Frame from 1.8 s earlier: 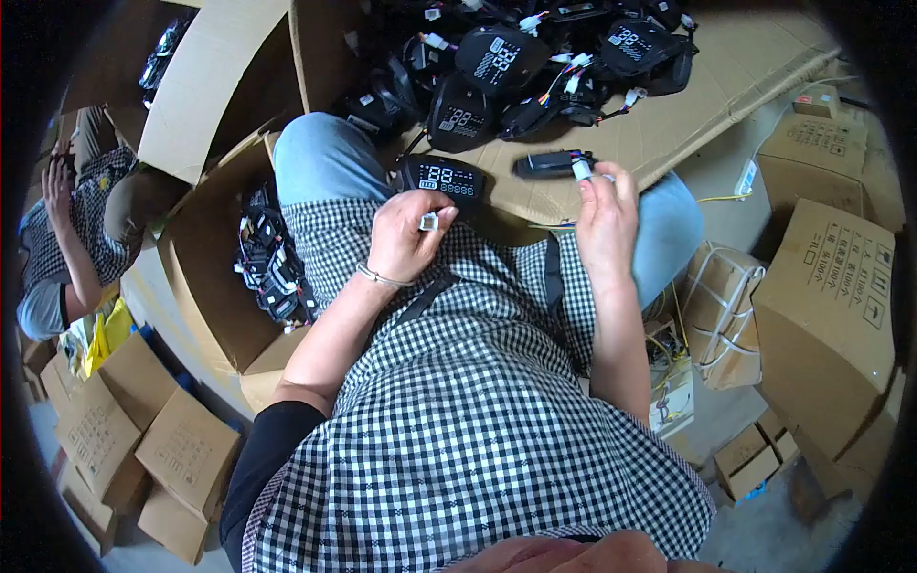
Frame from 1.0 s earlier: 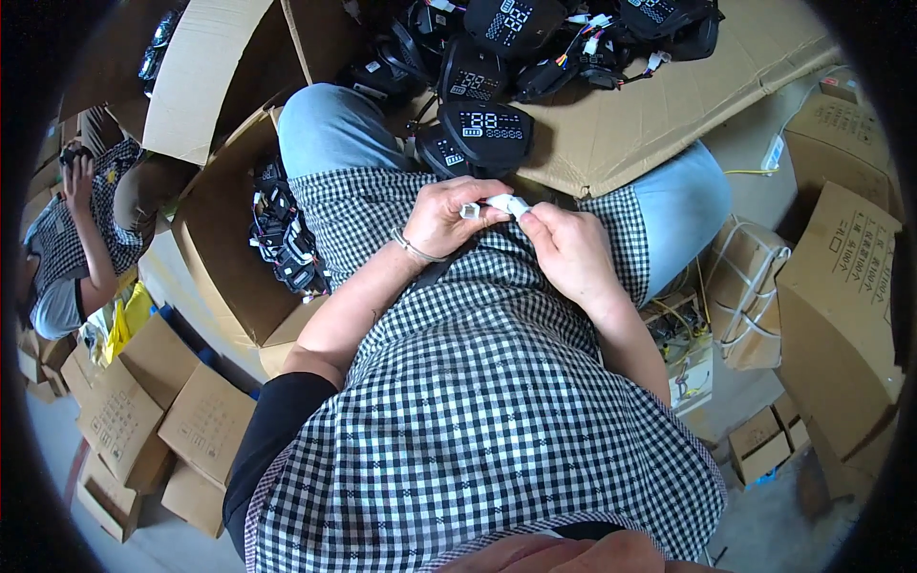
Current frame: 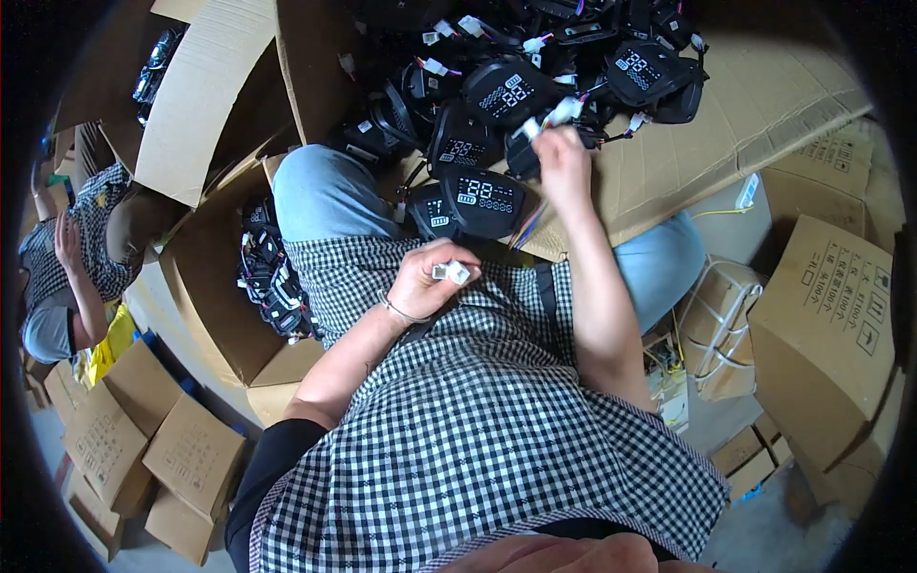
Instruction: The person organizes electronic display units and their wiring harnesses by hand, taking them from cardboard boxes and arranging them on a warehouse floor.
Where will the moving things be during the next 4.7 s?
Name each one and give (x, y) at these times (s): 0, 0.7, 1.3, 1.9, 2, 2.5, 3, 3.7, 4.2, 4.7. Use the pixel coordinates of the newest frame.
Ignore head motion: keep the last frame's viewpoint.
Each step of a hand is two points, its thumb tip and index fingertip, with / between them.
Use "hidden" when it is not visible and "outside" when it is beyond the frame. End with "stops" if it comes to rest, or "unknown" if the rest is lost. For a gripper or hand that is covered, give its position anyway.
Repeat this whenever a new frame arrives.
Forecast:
test cable with coloured wires and white plug: (532, 130) (504, 247) (469, 288) (543, 196) (516, 184) (541, 195) (466, 270) (486, 275) (450, 172) (502, 208)
black display unit with harness: (431, 211) (430, 203) (428, 207) (368, 184) (249, 177) (288, 249) hidden hidden hidden hidden
black display unit with harness: (484, 199) (480, 200) (470, 201) (374, 183) (255, 177) (288, 249) hidden hidden hidden hidden
black display unit with harness: (509, 92) (518, 226) (520, 238) (386, 189) (259, 179) (288, 249) hidden hidden hidden hidden
black display unit with harness: hidden hidden hidden (533, 152) (533, 152) (552, 165) (482, 204) (468, 217) (460, 223) (455, 209)
black display unit with harness: (463, 143) (463, 143) (463, 143) (463, 143) (463, 143) (463, 143) (463, 143) (463, 143) (463, 143) (530, 143)
left hand: (473, 272)/(476, 262) (465, 261)/(473, 245) (457, 291)/(469, 279) (201, 247)/(241, 182) (129, 316)/(132, 255) (305, 280)/(289, 273) (463, 266)/(488, 254) (476, 277)/(476, 259) (478, 288)/(467, 277) (472, 248)/(473, 221)
right hand: (534, 141)/(534, 143) (512, 259)/(514, 257) (491, 297)/(493, 298) (548, 205)/(549, 200) (524, 189)/(525, 184) (547, 201)/(554, 199) (493, 247)/(492, 246) (491, 277)/(492, 298) (464, 173)/(461, 172) (518, 211)/(525, 204)

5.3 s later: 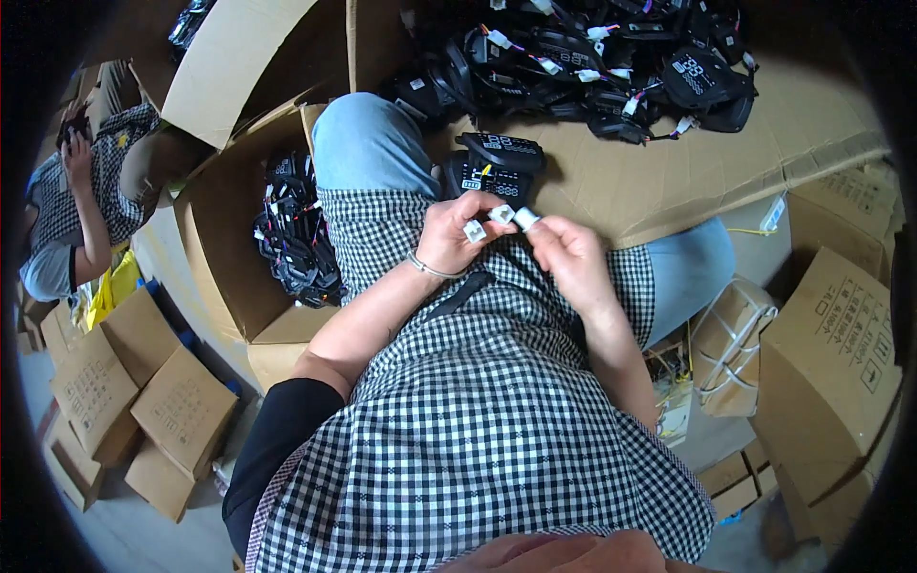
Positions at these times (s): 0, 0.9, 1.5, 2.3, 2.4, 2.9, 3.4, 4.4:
test cable with coloured wires and white plug: (526, 219) (594, 96) (562, 215) (560, 226) (529, 209) (504, 249) (583, 157) (556, 191)
black display unit with harness: (484, 179) (500, 179) (488, 172) (489, 180) (476, 173) (475, 187) (477, 137) hidden
black display unit with harness: (503, 150) (521, 144) (508, 140) (516, 156) (492, 149) (484, 150) (501, 126) hidden
black display unit with harness: hidden hidden (592, 181) (576, 178) (541, 160) (531, 178) (524, 169) hidden
left hand: (510, 227)/(499, 212) (522, 250)/(518, 233) (509, 230)/(520, 199) (502, 221)/(503, 210) (501, 225)/(500, 212) (494, 258)/(497, 243) (440, 181)/(445, 159) (320, 188)/(301, 162)
right hand: (533, 228)/(522, 236) (597, 98)/(602, 99) (564, 227)/(571, 216) (561, 234)/(563, 232) (541, 220)/(540, 217) (522, 252)/(527, 256) (584, 175)/(577, 175) (560, 198)/(545, 198)

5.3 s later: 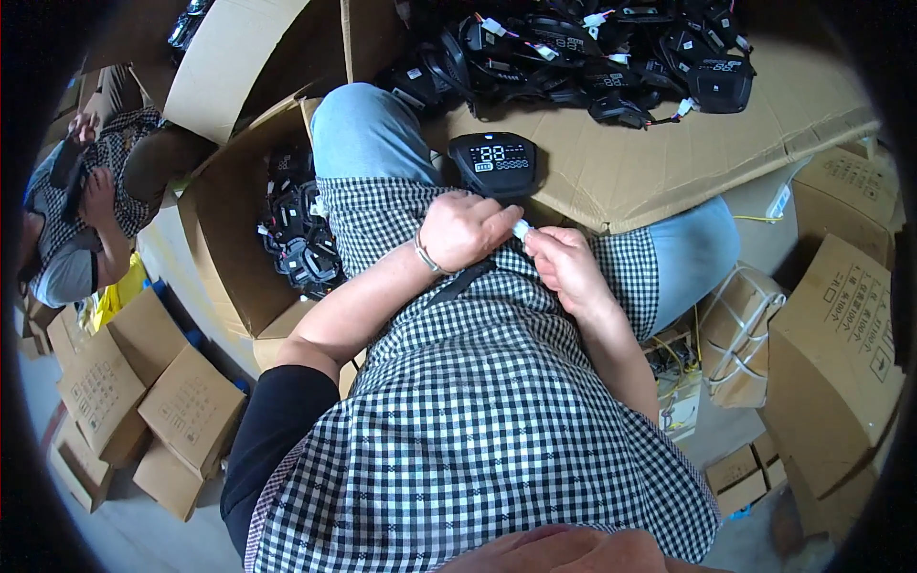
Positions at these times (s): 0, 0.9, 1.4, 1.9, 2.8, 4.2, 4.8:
test cable with coloured wires and white plug: (521, 229) (614, 40) (590, 142) (574, 217) (568, 61) (532, 109) (508, 136)
black display unit with harness: (496, 162) (497, 152) (500, 151) (483, 158) (470, 149) (493, 192) (492, 193)
black display unit with harness: hidden hidden (628, 107) (549, 170) (535, 161) (523, 212) (520, 212)
left hand: (509, 231)/(513, 213) (522, 201)/(506, 202) (520, 200)/(526, 185) (525, 222)/(534, 211) (506, 202)/(501, 189) (493, 142)/(507, 126) (495, 141)/(501, 135)
right hand: (528, 232)/(530, 250) (626, 14)/(613, 16) (616, 155)/(619, 151) (569, 229)/(562, 232) (580, 69)/(581, 63) (545, 118)/(540, 119) (519, 132)/(525, 132)

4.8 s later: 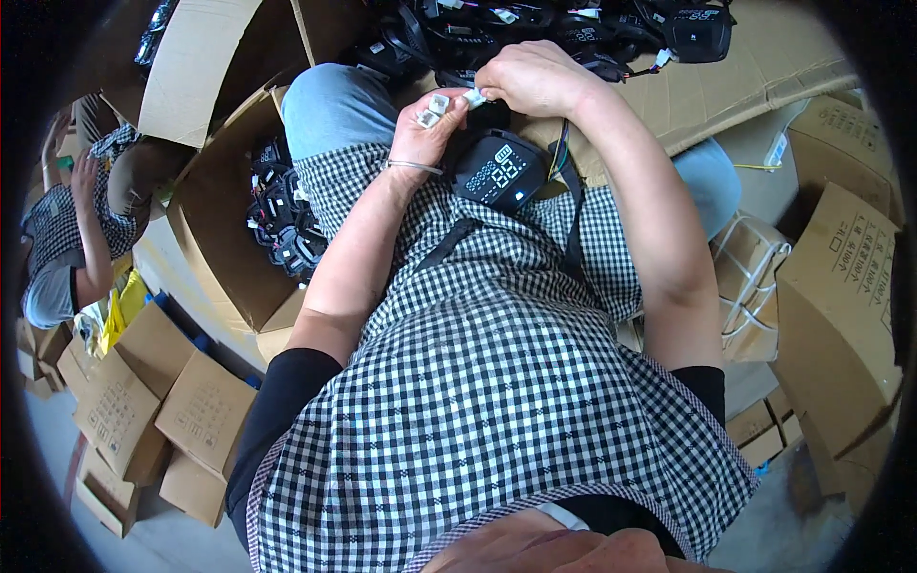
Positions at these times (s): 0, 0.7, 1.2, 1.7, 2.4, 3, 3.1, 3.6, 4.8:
test cable with coloured wires and white plug: (479, 96) (477, 37) (652, 57) (592, 109) (507, 191) (475, 7) (543, 17) hidden (520, 25)
black display unit with harness: (470, 155) (166, 168) hidden hidden hidden hidden hidden hidden hidden
black display unit with harness: (500, 170) (166, 168) hidden hidden hidden hidden hidden hidden hidden
black display unit with harness: (484, 115) (173, 170) hidden hidden hidden hidden hidden hidden hidden
black display unit with harness: hidden hidden (578, 57) (491, 117) (480, 130) (492, 125) (486, 121) (454, 123) (456, 115)
black display unit with harness: hidden hidden hidden hidden hidden (474, 34) (504, 22) (514, 117) (515, 113)
left hand: (466, 103)/(473, 97) (148, 270)/(162, 246) (288, 186)/(260, 183) (497, 172)/(508, 149) (496, 191)/(500, 188) (520, 190)/(511, 181) (512, 173)/(504, 168) (510, 187)/(517, 177) (521, 198)/(521, 178)
right hand: (489, 91)/(496, 90) (492, 42)/(493, 38) (636, 56)/(622, 48) (491, 189)/(487, 177) (516, 192)/(518, 194) (488, 14)/(491, 14) (538, 36)/(536, 35) (505, 201)/(503, 187) (519, 24)/(522, 22)

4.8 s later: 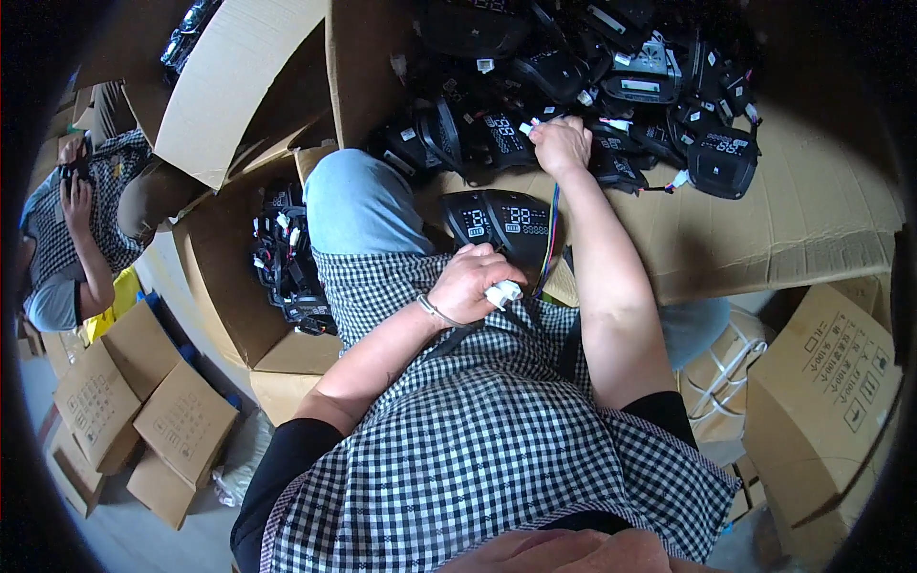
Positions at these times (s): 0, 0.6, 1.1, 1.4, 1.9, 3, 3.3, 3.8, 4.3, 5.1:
test cable with coloured wires and white plug: (533, 130) (500, 278) (542, 272) (522, 276) (504, 290) (550, 119) (512, 231) (542, 282) (513, 286) (512, 211)
black display unit with harness: (470, 219) (462, 219) (453, 225) (452, 223) (449, 223) (302, 246) hidden hidden hidden hidden
black display unit with harness: (519, 223) (500, 198) (498, 219) (496, 218) (487, 219) (302, 246) hidden hidden hidden hidden
black display unit with harness: hidden (529, 210) (537, 232) (535, 233) (528, 231) (302, 246) hidden hidden hidden hidden
black display unit with harness: hidden hidden hidden hidden hidden (531, 103) (541, 213) (513, 238) (500, 228) (484, 213)
left hand: (516, 298)/(517, 281) (498, 280)/(514, 248) (503, 285)/(506, 272) (504, 282)/(500, 267) (486, 292)/(494, 278) (322, 270)/(302, 264) (437, 252)/(432, 220) (508, 289)/(509, 271) (507, 289)/(496, 281) (506, 261)/(502, 224)
right hand: (532, 130)/(535, 126) (521, 278)/(520, 274) (540, 283)/(534, 284) (527, 280)/(523, 294) (514, 292)/(514, 308) (546, 130)/(540, 128) (518, 237)/(519, 228) (538, 294)/(532, 301) (525, 285)/(524, 302) (520, 228)/(522, 217)

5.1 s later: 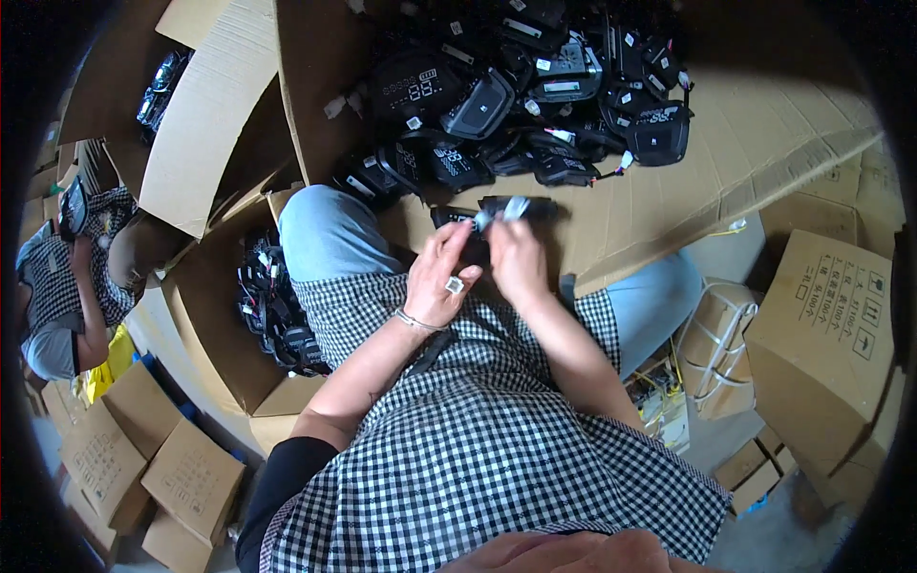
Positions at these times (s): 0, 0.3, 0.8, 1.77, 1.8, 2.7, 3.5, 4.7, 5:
test cable with coloured wires and white plug: (483, 221) (489, 246) (499, 292) (489, 219) (484, 234) (471, 307) (494, 290) (544, 133) (525, 206)
black display unit with harness: (453, 223) (459, 228) (456, 234) (449, 222) (448, 221) (433, 236) (436, 235) (435, 238) (424, 234)
black display unit with harness: (519, 211) (508, 227) (506, 233) (489, 214) (489, 213) (465, 227) (473, 228) (483, 222) (472, 221)
black display unit with harness: hidden hidden hidden (548, 205) (536, 213) (500, 227) (510, 233) (510, 257) (502, 247)
black display unit with harness: hidden hidden hidden hidden hidden hidden hidden (595, 150) (582, 177)
left hand: (480, 268)/(472, 232) (491, 281)/(496, 258) (490, 310)/(501, 285) (479, 268)/(479, 260) (478, 268)/(479, 257) (472, 292)/(489, 267) (474, 287)/(479, 276) (476, 308)/(477, 292) (475, 296)/(465, 284)
right hand: (493, 236)/(494, 225) (497, 293)/(493, 281) (526, 296)/(522, 292) (503, 221)/(504, 216) (497, 238)/(499, 234) (480, 314)/(481, 304) (502, 293)/(498, 309) (558, 125)/(552, 126) (534, 215)/(537, 211)

